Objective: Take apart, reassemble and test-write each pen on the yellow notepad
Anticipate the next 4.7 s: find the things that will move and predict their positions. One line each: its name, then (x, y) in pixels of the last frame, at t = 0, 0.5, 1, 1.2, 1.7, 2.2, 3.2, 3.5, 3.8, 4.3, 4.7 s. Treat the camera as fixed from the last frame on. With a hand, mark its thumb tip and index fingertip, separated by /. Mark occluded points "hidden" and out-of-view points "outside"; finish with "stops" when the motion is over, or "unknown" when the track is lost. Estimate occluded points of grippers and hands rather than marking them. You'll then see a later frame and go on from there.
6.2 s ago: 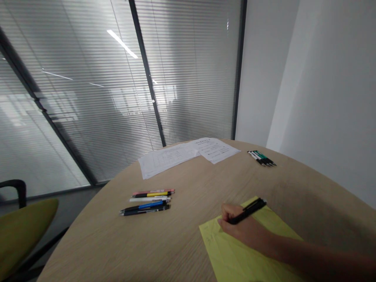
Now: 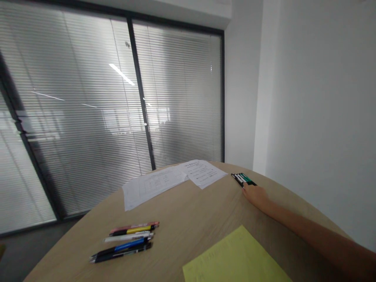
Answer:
blue pen with black grip: (122, 248) (122, 248) (122, 248) (122, 248) (122, 248) (130, 248) (178, 203) (167, 213) (159, 213) stops
right hand: (243, 188)/(244, 188) (220, 220)/(221, 223) (221, 223)/(222, 227) stops

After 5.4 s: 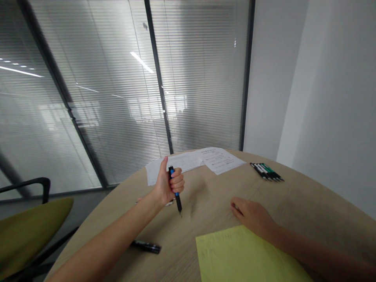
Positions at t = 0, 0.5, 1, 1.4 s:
blue pen with black grip: (176, 190) (179, 192) (187, 201) (206, 224)
left hand: (169, 158)/(171, 177) (176, 163)/(173, 179) (180, 164)/(181, 188) (191, 186)/(207, 205)
right hand: (234, 207)/(235, 211) (234, 207)/(235, 211) (234, 204)/(234, 207) (207, 276)/(206, 270)

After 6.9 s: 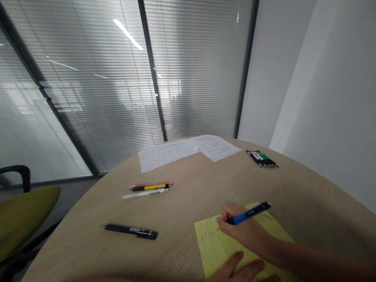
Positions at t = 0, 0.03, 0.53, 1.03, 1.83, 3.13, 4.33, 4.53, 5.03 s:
blue pen with black grip: (247, 214) (247, 214) (255, 211) (245, 188) (229, 180) (220, 187) (214, 176) stops
right hand: (222, 221)/(228, 225) (222, 221)/(228, 225) (222, 206)/(224, 208) (229, 179)/(229, 184) (234, 153)/(228, 175) (217, 188)/(214, 187) (232, 167)/(236, 178) stops

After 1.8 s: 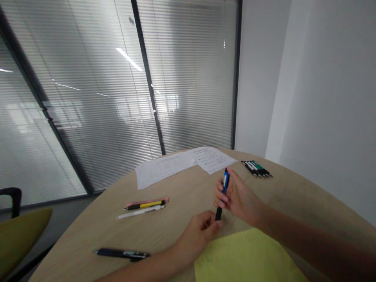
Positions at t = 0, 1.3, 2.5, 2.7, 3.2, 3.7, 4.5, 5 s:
blue pen with black grip: (223, 194) (217, 201) (211, 190) (211, 189) (211, 188) (212, 192) (209, 192) (207, 189)
left hand: (223, 224)/(214, 232) (208, 206)/(207, 211) (199, 195)/(195, 200) (199, 194)/(196, 199) (197, 192)/(194, 198) (202, 200)/(196, 203) (199, 191)/(195, 207) (195, 188)/(196, 206)
right hand: (225, 167)/(221, 189) (213, 203)/(211, 202) (228, 180)/(233, 191) (228, 179)/(233, 190) (229, 179)/(233, 190) (227, 180)/(234, 191) (224, 182)/(227, 192) (224, 185)/(223, 182)

